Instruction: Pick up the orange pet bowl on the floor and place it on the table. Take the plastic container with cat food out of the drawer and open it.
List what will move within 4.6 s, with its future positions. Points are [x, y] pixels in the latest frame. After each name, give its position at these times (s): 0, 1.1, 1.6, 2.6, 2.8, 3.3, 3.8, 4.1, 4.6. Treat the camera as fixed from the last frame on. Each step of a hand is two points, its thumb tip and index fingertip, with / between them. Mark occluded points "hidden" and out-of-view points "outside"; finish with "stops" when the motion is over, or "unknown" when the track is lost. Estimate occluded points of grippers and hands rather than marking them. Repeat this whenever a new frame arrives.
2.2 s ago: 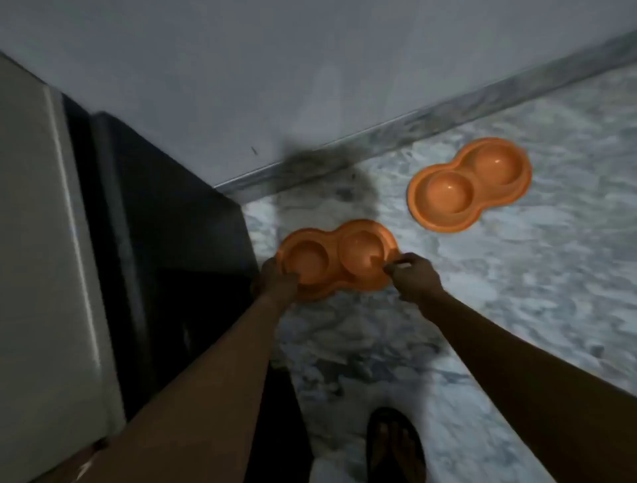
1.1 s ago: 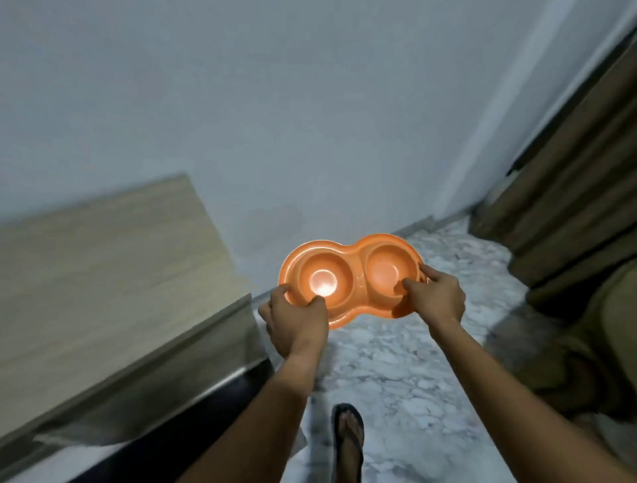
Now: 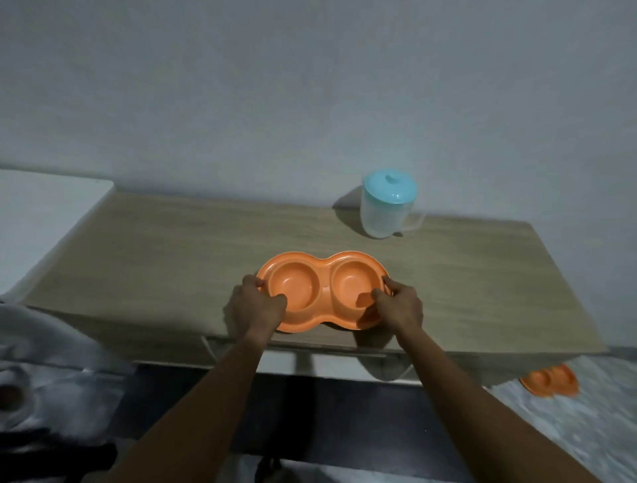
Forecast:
orange double pet bowl: [324, 291] [310, 279] [307, 287] stops
clear plastic cat food container: hidden hidden hidden [256, 343] [250, 363] [219, 385] [203, 294] [197, 262] [206, 244]
clear clip lid with sticker: hidden hidden hidden [262, 337] [258, 353] [238, 362] [218, 281] [205, 256] [218, 241]
left hand: [284, 298]/[264, 283] [267, 274]/[257, 270] [240, 381]/[239, 368] [233, 341]/[235, 340] [229, 362]/[228, 359] [197, 364]/[201, 358] [185, 284]/[184, 277] [177, 270]/[178, 264] [191, 246]/[199, 241]
right hand: [376, 288]/[385, 275] [358, 279]/[366, 273] [282, 374]/[284, 390] [284, 345]/[281, 343] [282, 363]/[277, 358] [275, 372]/[264, 369] [257, 291]/[243, 288] [241, 255]/[233, 267] [245, 248]/[244, 250]

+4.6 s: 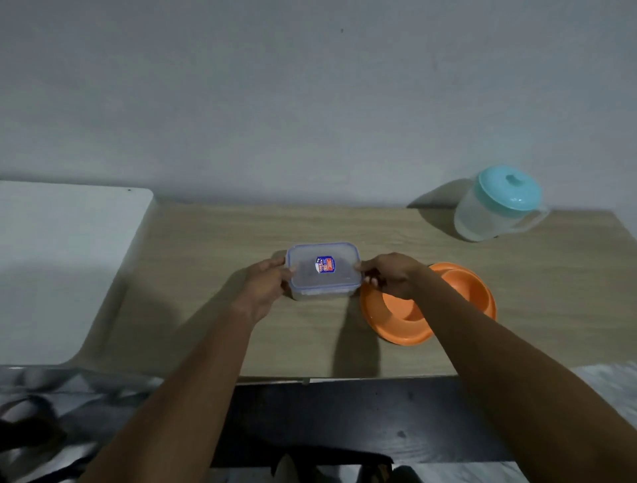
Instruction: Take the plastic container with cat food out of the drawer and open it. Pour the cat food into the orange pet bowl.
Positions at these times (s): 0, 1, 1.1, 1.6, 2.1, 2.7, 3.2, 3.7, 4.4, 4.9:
clear plastic cat food container: [324, 275] [323, 273] [325, 271] [326, 269] [332, 278] [332, 278] [337, 261] [340, 252] [469, 290] [478, 275]
clear clip lid with sticker: [324, 265] [325, 263] [326, 262] [328, 258] [333, 248] [308, 356] [297, 332] [310, 333] stops
left hand: [293, 273]/[298, 266] [324, 238]/[311, 254] [322, 242]/[316, 257] [322, 247]/[326, 250] [324, 227]/[316, 220] [287, 342]/[275, 343] [278, 321]/[251, 305] [311, 308]/[302, 296] [374, 318]/[374, 313] [370, 302]/[370, 296]
right hand: [356, 270]/[359, 274] [332, 283]/[328, 292] [332, 282]/[326, 288] [333, 278]/[335, 277] [346, 270]/[350, 275] [334, 326]/[340, 328] [363, 253]/[370, 250] [368, 259]/[371, 253] [482, 309]/[489, 282] [482, 295]/[511, 248]

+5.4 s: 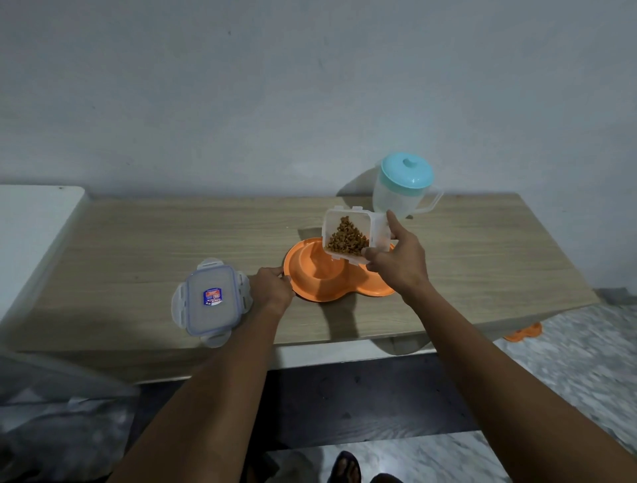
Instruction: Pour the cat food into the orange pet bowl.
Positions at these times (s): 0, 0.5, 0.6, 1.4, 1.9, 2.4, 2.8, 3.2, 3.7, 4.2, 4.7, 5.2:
clear plastic cat food container: [354, 235] [357, 235] [357, 236] [351, 236] [350, 238] [352, 237] [353, 237] [350, 236] [353, 235] [353, 236] [329, 222] [259, 218]
left hand: [285, 277]/[288, 272] [285, 277]/[286, 272] [285, 276]/[286, 271] [285, 276]/[286, 270] [287, 276]/[288, 272] [285, 276]/[286, 271] [284, 275]/[286, 271] [286, 277]/[285, 272] [287, 277]/[286, 272] [287, 277]/[286, 271] [279, 265]/[274, 260] [239, 260]/[237, 260]
right hand: [368, 254]/[391, 213] [362, 253]/[386, 207] [362, 253]/[385, 207] [361, 254]/[381, 207] [361, 253]/[381, 208] [363, 253]/[384, 209] [363, 254]/[383, 208] [361, 251]/[380, 205] [361, 252]/[382, 207] [361, 252]/[384, 208] [336, 243]/[351, 234] [260, 229]/[283, 226]

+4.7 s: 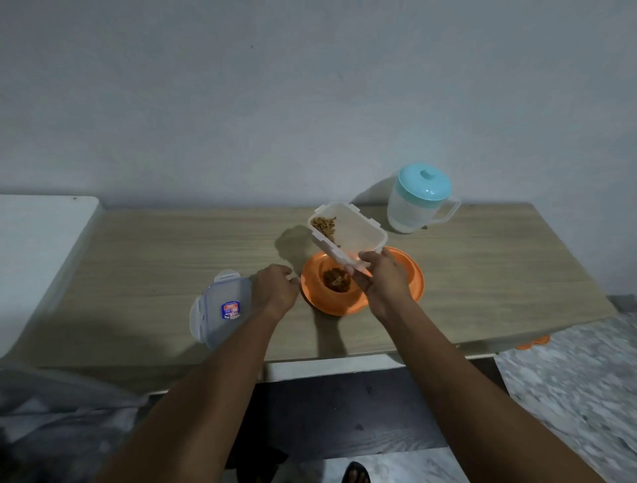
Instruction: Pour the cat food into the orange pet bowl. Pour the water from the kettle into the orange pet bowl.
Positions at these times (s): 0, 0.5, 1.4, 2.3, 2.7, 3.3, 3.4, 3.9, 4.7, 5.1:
orange double pet bowl: [355, 284] [355, 284] [373, 275] [382, 270] stops
clear plastic cat food container: [346, 233] [273, 227] stops
plastic pitcher with blue lid: [418, 198] [418, 198] [418, 198] [446, 196] [465, 230] [463, 235] [463, 233] stops
left hand: [297, 276]/[290, 271] [255, 271]/[252, 271] [333, 266]/[330, 272] [339, 264]/[330, 266] [337, 263]/[327, 263] [337, 264]/[326, 271] stops
right hand: [357, 256]/[370, 246] [276, 241]/[299, 236] [422, 275]/[421, 263] [475, 175]/[471, 194] [473, 207]/[504, 216] [449, 217]/[484, 220] [449, 213]/[483, 220] [451, 209]/[487, 209] [452, 211]/[473, 208] [451, 212]/[474, 209]

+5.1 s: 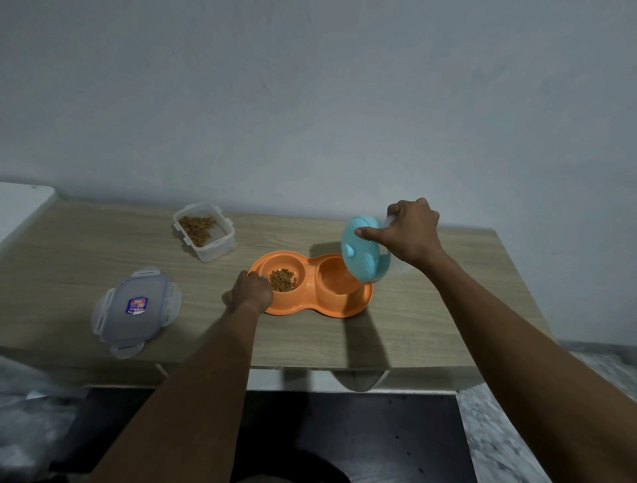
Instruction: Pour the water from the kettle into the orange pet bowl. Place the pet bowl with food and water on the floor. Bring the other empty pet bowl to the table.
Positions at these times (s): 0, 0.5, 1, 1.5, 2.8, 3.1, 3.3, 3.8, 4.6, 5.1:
orange double pet bowl: [311, 284] [311, 284] [311, 284] [311, 284] [387, 336] [547, 364] outside outside [466, 377] [472, 379]
plastic pitcher with blue lid: [378, 249] [378, 254] [373, 224] [346, 210] stops
left hand: [259, 273]/[254, 281] [259, 273]/[254, 281] [258, 273]/[253, 280] [260, 276]/[253, 273] [339, 325]/[324, 310] [495, 352]/[471, 333] [596, 372]/[567, 351] [607, 364]/[590, 346] [445, 376]/[440, 368] [474, 374]/[469, 367]
right hand: [355, 226]/[386, 225] [366, 229]/[404, 239] [391, 198]/[418, 219] [368, 192]/[371, 210] [458, 329]/[456, 323] [624, 365]/[615, 355] outside outside [485, 380]/[482, 373] [498, 374]/[497, 371]

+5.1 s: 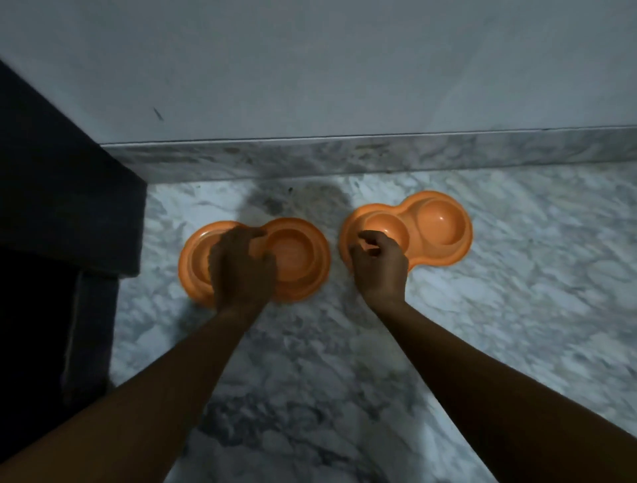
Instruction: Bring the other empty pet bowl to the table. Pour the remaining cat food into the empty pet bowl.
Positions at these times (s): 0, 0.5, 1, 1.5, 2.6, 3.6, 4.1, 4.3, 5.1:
orange double pet bowl: [408, 232] [417, 236] [577, 334] hidden hidden hidden hidden hidden hidden
left hand: [266, 256]/[265, 238] [378, 254]/[355, 238] [433, 333]/[384, 283] unknown
right hand: [351, 245]/[356, 236] [462, 235]/[469, 233] outside unknown

